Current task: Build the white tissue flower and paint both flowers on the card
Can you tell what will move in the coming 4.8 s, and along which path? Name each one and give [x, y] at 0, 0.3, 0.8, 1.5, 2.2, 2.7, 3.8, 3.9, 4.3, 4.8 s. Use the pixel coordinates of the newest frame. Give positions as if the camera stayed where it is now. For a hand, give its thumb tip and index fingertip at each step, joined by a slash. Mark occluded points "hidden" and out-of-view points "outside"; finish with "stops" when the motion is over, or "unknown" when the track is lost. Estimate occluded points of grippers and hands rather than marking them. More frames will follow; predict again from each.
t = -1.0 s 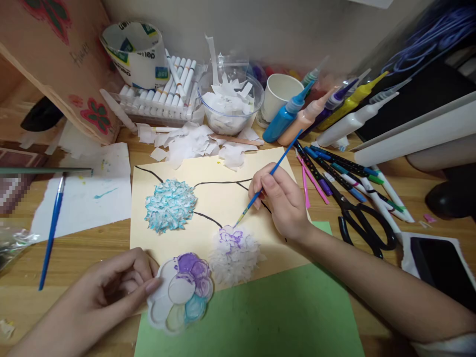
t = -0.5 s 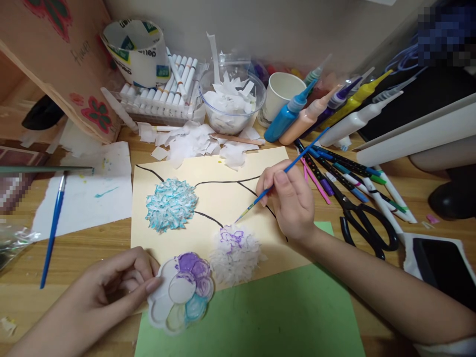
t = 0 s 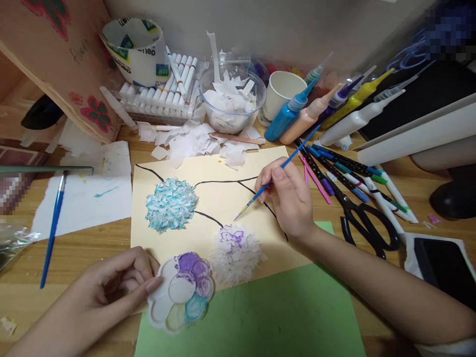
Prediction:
thin blue paintbrush: [277, 173] [272, 177] [271, 177] [273, 175] [273, 176] [296, 177] [316, 233] [319, 240] [313, 259] [293, 195]
left hand: [156, 280]/[143, 295] [156, 280]/[143, 295] [160, 277]/[144, 296] [158, 279]/[144, 296] [158, 280]/[144, 295] [158, 279]/[145, 295] [163, 283]/[150, 292] [164, 283]/[150, 292] [163, 282]/[150, 292] [162, 285]/[151, 287]
right hand: [274, 167]/[265, 183] [272, 170]/[263, 187] [270, 169]/[262, 185] [269, 169]/[261, 186] [269, 172]/[260, 186] [288, 176]/[273, 191] unknown

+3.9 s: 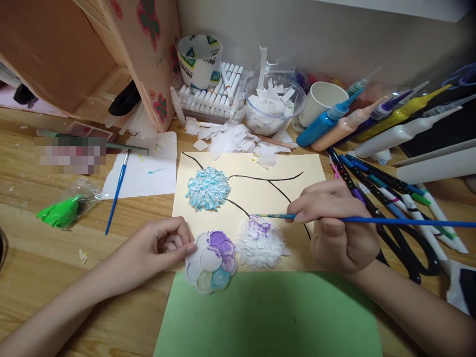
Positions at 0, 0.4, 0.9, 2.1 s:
thin blue paintbrush: [357, 220] [351, 232] [333, 185] [288, 185]
flower-shaped paint palette: [210, 262] [211, 261] [210, 261] [207, 250]
left hand: [198, 249]/[185, 254] [198, 248]/[185, 254] [198, 249]/[187, 250] [193, 228]/[190, 227]
right hand: [326, 220]/[294, 220] [304, 229]/[281, 234] [326, 183]/[305, 192] [289, 180]/[279, 191]

